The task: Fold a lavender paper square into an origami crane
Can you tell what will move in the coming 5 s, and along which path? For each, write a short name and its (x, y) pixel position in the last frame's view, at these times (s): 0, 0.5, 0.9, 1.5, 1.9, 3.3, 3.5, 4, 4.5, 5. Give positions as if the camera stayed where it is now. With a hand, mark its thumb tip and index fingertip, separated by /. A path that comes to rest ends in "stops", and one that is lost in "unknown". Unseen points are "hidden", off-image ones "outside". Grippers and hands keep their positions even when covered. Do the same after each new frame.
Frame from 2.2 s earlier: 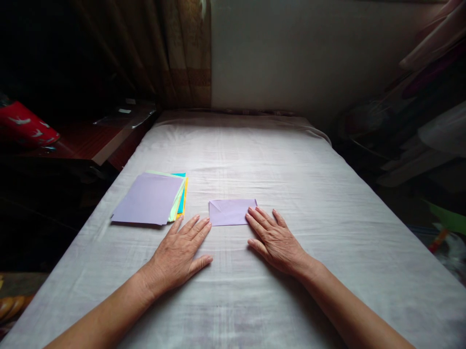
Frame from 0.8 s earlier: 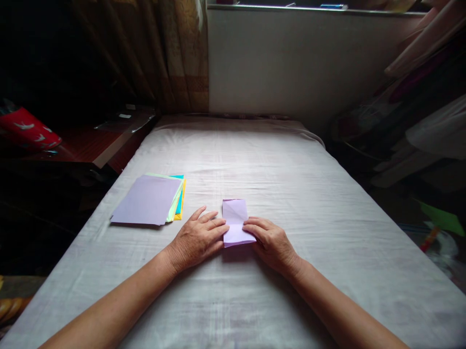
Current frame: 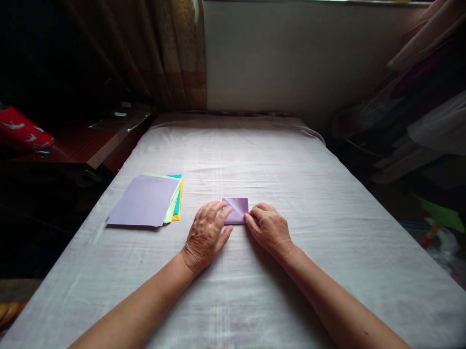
folded lavender paper: (235, 210) (235, 207) (235, 208) (234, 208) (233, 211) (232, 210) (236, 206) (228, 219) (229, 216) (230, 214)
left hand: (232, 227)/(234, 209) (248, 250)/(245, 220) (248, 250)/(244, 220) (249, 250)/(243, 220) (236, 252)/(235, 224) (226, 248)/(227, 223) (215, 233)/(220, 217) (213, 237)/(219, 236) (211, 228)/(211, 229) (226, 245)/(232, 230)
right hand: (247, 214)/(250, 222) (246, 212)/(250, 220) (246, 212)/(249, 213) (246, 214)/(243, 205) (243, 216)/(243, 206) (243, 220)/(242, 220) (243, 218)/(240, 222) (232, 233)/(228, 229) (231, 228)/(232, 232) (233, 224)/(233, 222)

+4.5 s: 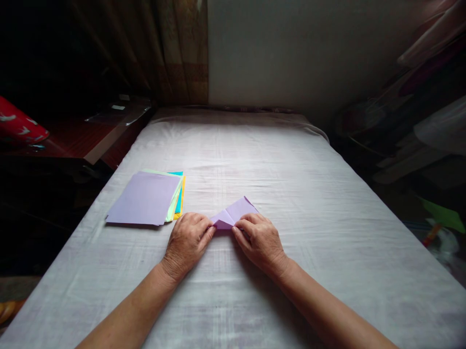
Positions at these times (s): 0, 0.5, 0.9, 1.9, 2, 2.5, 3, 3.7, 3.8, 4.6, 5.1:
folded lavender paper: (232, 214) (233, 212) (234, 211) (234, 214) (233, 215) (233, 214) (234, 214) (242, 213) (241, 213) (238, 215) (241, 222)
left hand: (214, 226)/(213, 227) (230, 244)/(235, 228) (230, 246)/(234, 228) (208, 242)/(211, 226) (212, 243)/(215, 226) (222, 249)/(221, 226) (208, 241)/(207, 223) (232, 227)/(232, 223) (232, 226)/(232, 223) (215, 211)/(211, 188) (240, 237)/(237, 213)
right hand: (235, 226)/(235, 230) (236, 222)/(236, 220) (236, 225)/(237, 228) (239, 226)/(237, 229) (239, 227)/(237, 229) (239, 227)/(237, 229) (242, 226)/(237, 228) (257, 225)/(251, 203) (259, 227)/(250, 203) (249, 209)/(243, 206) (258, 217)/(246, 207)

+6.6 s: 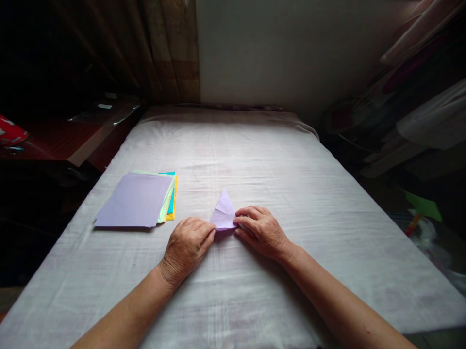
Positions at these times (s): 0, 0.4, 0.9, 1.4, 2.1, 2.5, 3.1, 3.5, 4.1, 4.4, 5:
left hand: (213, 230)/(216, 229) (214, 225)/(213, 216) (214, 226)/(220, 216) (223, 238)/(224, 220) (205, 261)/(210, 230) (231, 242)/(227, 214) (234, 232)/(229, 211) (224, 228)/(220, 210) (223, 218)/(225, 201) (228, 213)/(227, 197) (218, 206)/(218, 198)
right hand: (236, 228)/(233, 223) (233, 217)/(234, 221) (231, 216)/(234, 220) (228, 218)/(233, 217) (237, 217)/(235, 217) (236, 216)/(235, 217) (236, 216)/(235, 217) (236, 216)/(235, 216) (233, 217)/(232, 218) (232, 210)/(229, 207) (222, 205)/(221, 209)

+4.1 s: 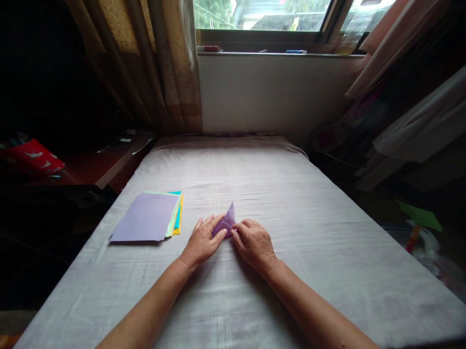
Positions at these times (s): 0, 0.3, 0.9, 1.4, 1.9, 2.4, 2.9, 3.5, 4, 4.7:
folded lavender paper: (226, 223) (229, 222) (220, 219) (222, 221) (223, 223) (217, 226) (217, 227) (215, 229) (216, 228) (219, 227)
left hand: (224, 231)/(226, 215) (227, 225)/(226, 211) (218, 218)/(219, 212) (222, 223)/(222, 216) (222, 225)/(222, 217) (217, 219)/(218, 215) (217, 216)/(216, 213) (210, 219)/(211, 211) (217, 225)/(215, 220) (215, 226)/(216, 215)
right hand: (233, 230)/(232, 231) (231, 223)/(229, 220) (223, 218)/(222, 222) (222, 221)/(224, 227) (224, 221)/(224, 227) (220, 225)/(224, 229) (218, 227)/(222, 230) (219, 228)/(222, 229) (217, 232)/(221, 229) (228, 228)/(224, 221)

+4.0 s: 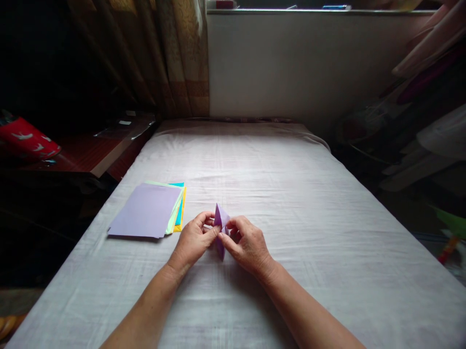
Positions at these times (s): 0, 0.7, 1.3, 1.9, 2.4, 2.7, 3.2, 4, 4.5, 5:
folded lavender paper: (221, 229) (224, 228) (229, 231) (228, 233) (227, 234) (230, 236) (227, 238) (224, 237) (225, 235) (228, 239)
left hand: (222, 226)/(220, 219) (219, 227)/(221, 214) (214, 230)/(221, 214) (210, 235)/(226, 219) (216, 248)/(226, 225) (227, 244)/(230, 228) (223, 238)/(227, 230) (214, 232)/(225, 220) (215, 229)/(215, 224) (220, 231)/(220, 226)
right hand: (221, 234)/(226, 231) (234, 230)/(230, 222) (241, 225)/(235, 217) (244, 227)/(230, 219) (245, 230)/(230, 226) (245, 231)/(231, 227) (230, 237)/(228, 225) (230, 259)/(223, 244) (237, 234)/(233, 233) (235, 227)/(231, 223)

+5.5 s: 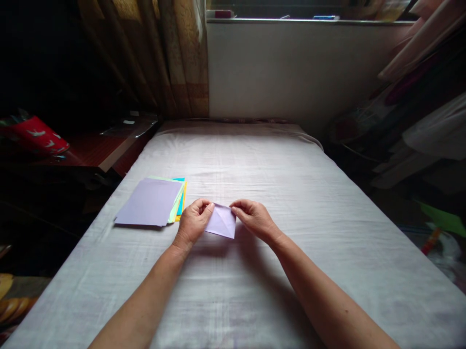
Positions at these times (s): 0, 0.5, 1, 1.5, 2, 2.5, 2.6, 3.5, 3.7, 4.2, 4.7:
folded lavender paper: (221, 221) (228, 215) (224, 215) (225, 214) (226, 215) (230, 214) stops
left hand: (215, 206)/(215, 209) (221, 232)/(225, 216) (217, 243)/(226, 224) (217, 246)/(227, 228) (211, 224)/(218, 212) (221, 224)/(222, 220) (222, 224)/(222, 221) (223, 217)/(223, 220) (223, 218)/(223, 218) (225, 225)/(233, 218) (229, 235)/(232, 219)
right hand: (232, 209)/(227, 210) (230, 197)/(225, 196) (230, 223)/(227, 205) (234, 240)/(227, 219) (240, 232)/(234, 217) (248, 223)/(242, 215) (248, 223)/(241, 216) (237, 218)/(235, 218) (240, 216)/(238, 217) stops

